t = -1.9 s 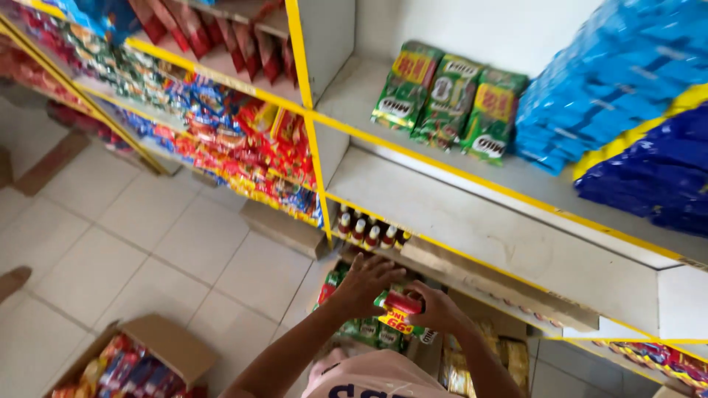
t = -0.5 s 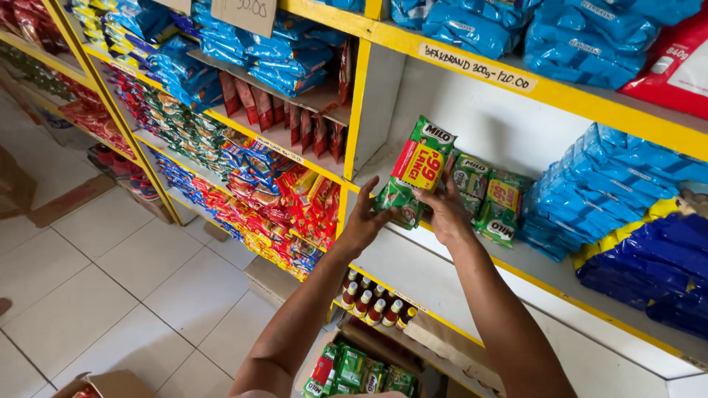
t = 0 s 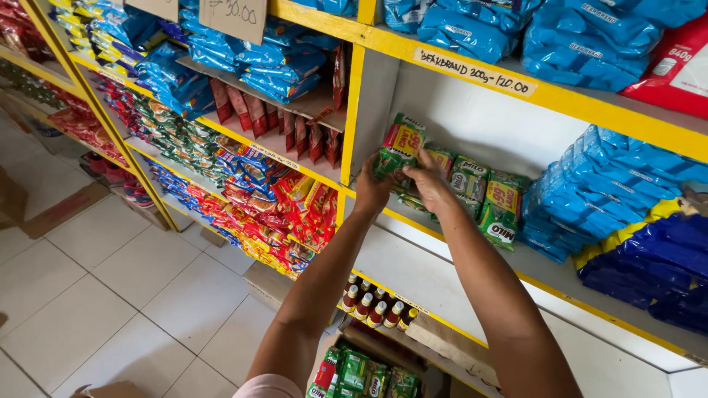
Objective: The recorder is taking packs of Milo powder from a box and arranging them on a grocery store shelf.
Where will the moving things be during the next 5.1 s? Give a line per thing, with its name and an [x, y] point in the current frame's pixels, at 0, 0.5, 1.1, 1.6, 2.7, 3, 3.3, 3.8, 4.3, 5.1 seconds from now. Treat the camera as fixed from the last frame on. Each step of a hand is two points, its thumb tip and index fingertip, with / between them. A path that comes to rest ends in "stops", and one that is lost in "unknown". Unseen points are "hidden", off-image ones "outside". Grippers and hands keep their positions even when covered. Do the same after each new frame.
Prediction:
green Milo pack with yellow-red promo band: [400, 149] [402, 156] [406, 160] [391, 177] stops
left hand: [390, 176]/[376, 155] [391, 182]/[385, 154] [393, 210]/[392, 179] [400, 212]/[401, 185] outside outside outside outside outside outside
right hand: [403, 167]/[404, 146] [395, 191]/[391, 173] [406, 202]/[404, 177] [408, 225]/[403, 201] outside outside outside [356, 372]/[358, 343] [362, 375]/[364, 364] [366, 376]/[371, 358]

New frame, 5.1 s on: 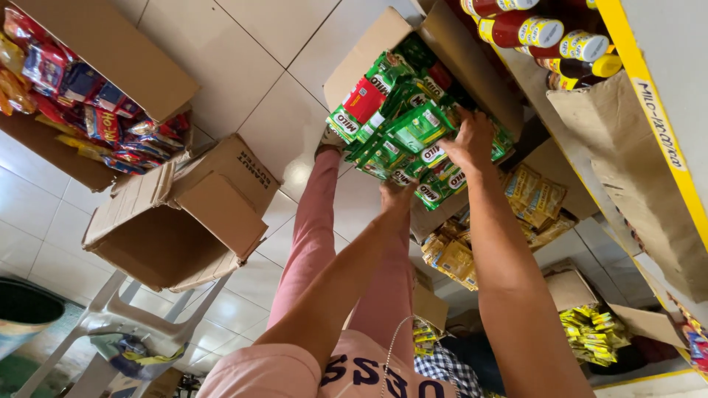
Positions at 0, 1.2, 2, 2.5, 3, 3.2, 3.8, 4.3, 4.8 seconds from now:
green Milo sachet bundle: [407, 142] [467, 254] [588, 369] outside hidden hidden hidden hidden hidden
left hand: [416, 181]/[398, 179] [463, 301]/[456, 252] outside outside unknown
right hand: [438, 137]/[458, 109] [483, 303]/[503, 264] outside outside unknown

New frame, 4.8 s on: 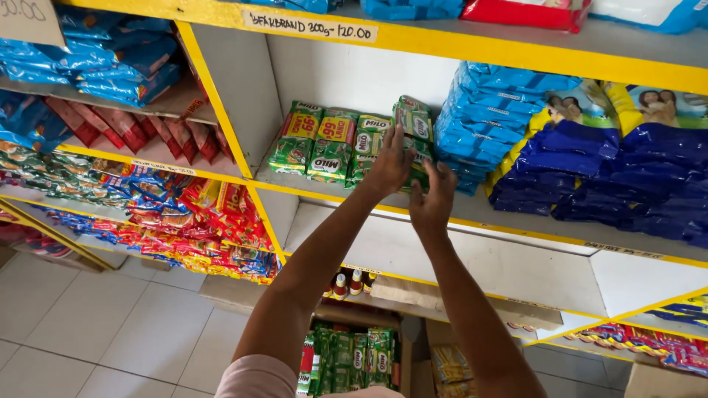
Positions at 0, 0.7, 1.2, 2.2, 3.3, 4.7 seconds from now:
green Milo sachet bundle: [415, 138] [425, 160] stops
green Milo sachet bundle: [379, 356] [379, 356] [379, 356] [379, 356] [393, 350] [377, 357]
left hand: [414, 152]/[399, 126] [419, 160]/[402, 134] [428, 261]/[432, 250] [382, 385]/[366, 370] [392, 367]/[376, 360] [369, 360]/[369, 355]
right hand: [417, 181]/[426, 161] [418, 212]/[425, 179] [426, 278]/[425, 263] [406, 377]/[409, 372] [396, 360]/[404, 361] [382, 364]/[377, 351]

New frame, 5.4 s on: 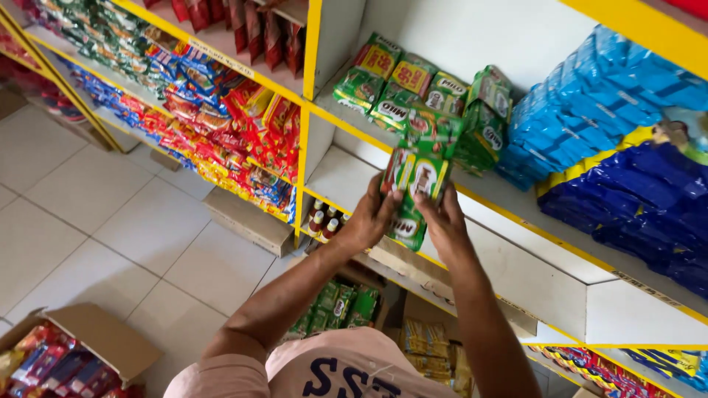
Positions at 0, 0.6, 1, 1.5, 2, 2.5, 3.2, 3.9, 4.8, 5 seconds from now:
green Milo sachet bundle: [418, 177] [452, 92] [452, 88] [454, 90] [460, 92] [450, 128] stops
green Milo pack with yellow-red promo band: [298, 301] [298, 301] [298, 301] [298, 301] [298, 301] [298, 301] [298, 301] [298, 301] [309, 289] [309, 289]
left hand: [399, 196]/[394, 171] [448, 79]/[436, 87] [447, 88]/[436, 100] [458, 97]/[435, 72] [459, 104]/[450, 76] [456, 117]/[457, 99] [398, 269]/[401, 249] [310, 365]/[314, 359] [296, 312]/[280, 316] [301, 303]/[283, 308]
right hand: [420, 198]/[427, 175] [441, 144]/[453, 107] [441, 140]/[448, 110] [444, 135]/[446, 118] [440, 137]/[448, 121] [441, 145]/[448, 132] [398, 265]/[401, 253] [376, 375]/[375, 367] [303, 272]/[300, 262] [292, 272]/[289, 254]

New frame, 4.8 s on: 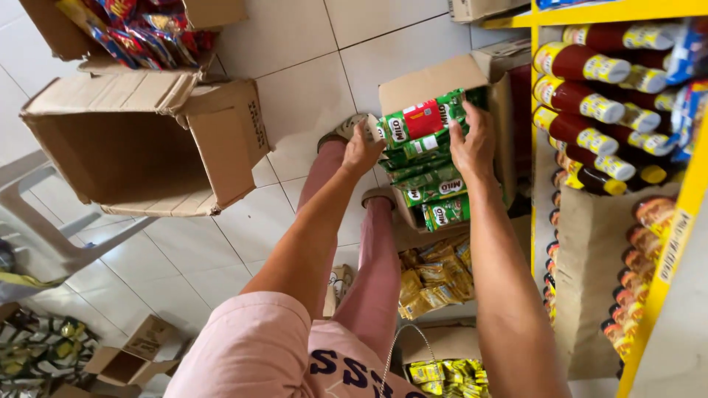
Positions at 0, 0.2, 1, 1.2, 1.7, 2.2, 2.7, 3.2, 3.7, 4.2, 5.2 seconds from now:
green Milo pack with yellow-red promo band: [423, 118] [420, 112] [420, 129] [424, 136] [449, 162] [468, 210] [462, 270] outside outside outside hidden
left hand: [384, 142]/[364, 120] [400, 134]/[375, 112] [401, 145]/[380, 118] [403, 149]/[379, 115] [413, 177]/[399, 137] [411, 181]/[413, 135] [432, 207]/[422, 189] [555, 370]/[538, 323] outside outside unknown
right hand: [452, 122]/[465, 103] [435, 92]/[463, 62] [436, 135]/[461, 112] [438, 145]/[464, 121] [457, 182]/[481, 170] [472, 236]/[503, 234] [461, 299]/[495, 299] outside outside outside unknown

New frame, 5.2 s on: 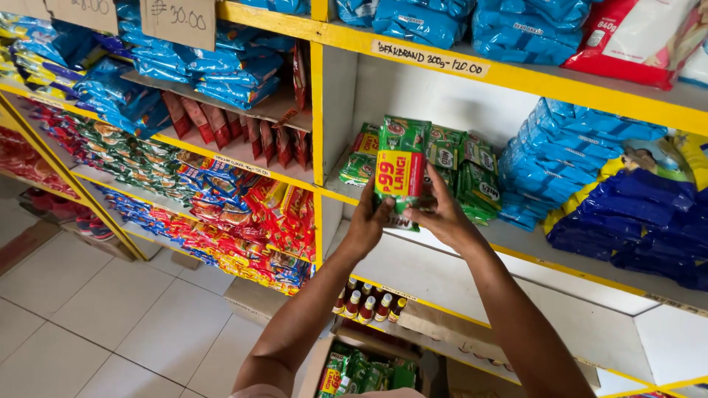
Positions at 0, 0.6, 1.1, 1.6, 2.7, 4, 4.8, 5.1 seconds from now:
green Milo pack with yellow-red promo band: [400, 174] [406, 139] [408, 146] [411, 148] [411, 148] hidden hidden hidden
green Milo sachet bundle: hidden hidden hidden hidden [383, 397] [403, 377] [383, 365] [377, 362]
green Milo sachet bundle: hidden hidden hidden hidden outside [428, 377] [415, 381] [417, 374]
left hand: [391, 199]/[378, 177] [397, 150]/[388, 138] [399, 151]/[386, 132] [404, 154]/[400, 132] outside outside/[390, 389] [383, 397]/[373, 375] [381, 391]/[369, 369]
right hand: [406, 214]/[428, 163] [406, 189]/[411, 155] [402, 187]/[410, 159] [407, 193]/[414, 163] outside outside [415, 394]/[419, 392] [418, 386]/[415, 386]

